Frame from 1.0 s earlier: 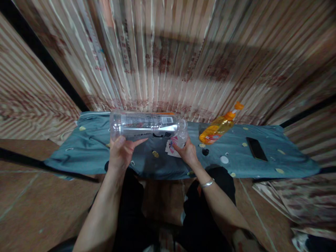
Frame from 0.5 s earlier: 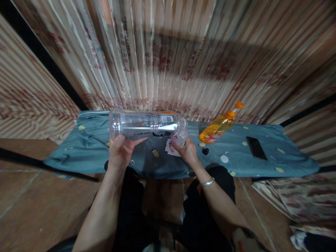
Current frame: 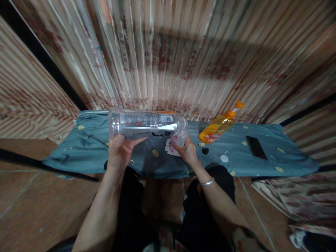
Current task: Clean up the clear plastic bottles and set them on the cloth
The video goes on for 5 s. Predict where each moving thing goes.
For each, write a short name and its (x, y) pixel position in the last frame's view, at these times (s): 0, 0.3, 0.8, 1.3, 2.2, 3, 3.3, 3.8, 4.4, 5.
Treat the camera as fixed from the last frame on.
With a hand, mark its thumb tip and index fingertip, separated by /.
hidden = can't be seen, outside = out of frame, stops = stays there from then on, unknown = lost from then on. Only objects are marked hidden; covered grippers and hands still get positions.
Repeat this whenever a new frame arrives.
left hand: (124, 135)/(119, 114) (124, 135)/(119, 114) (125, 135)/(119, 113) (125, 135)/(117, 112) (125, 135)/(117, 112) (125, 135)/(116, 112) (124, 135)/(117, 114) (125, 135)/(117, 114) (125, 134)/(118, 112) (120, 131)/(126, 121)

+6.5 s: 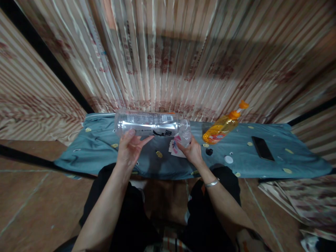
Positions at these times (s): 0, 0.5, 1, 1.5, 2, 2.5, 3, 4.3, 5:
left hand: (135, 130)/(132, 134) (137, 131)/(131, 133) (134, 135)/(130, 134) (135, 134)/(130, 126) (132, 131)/(131, 133) (136, 132)/(134, 130) (137, 133)/(132, 123) (137, 135)/(127, 121) (138, 135)/(127, 119)

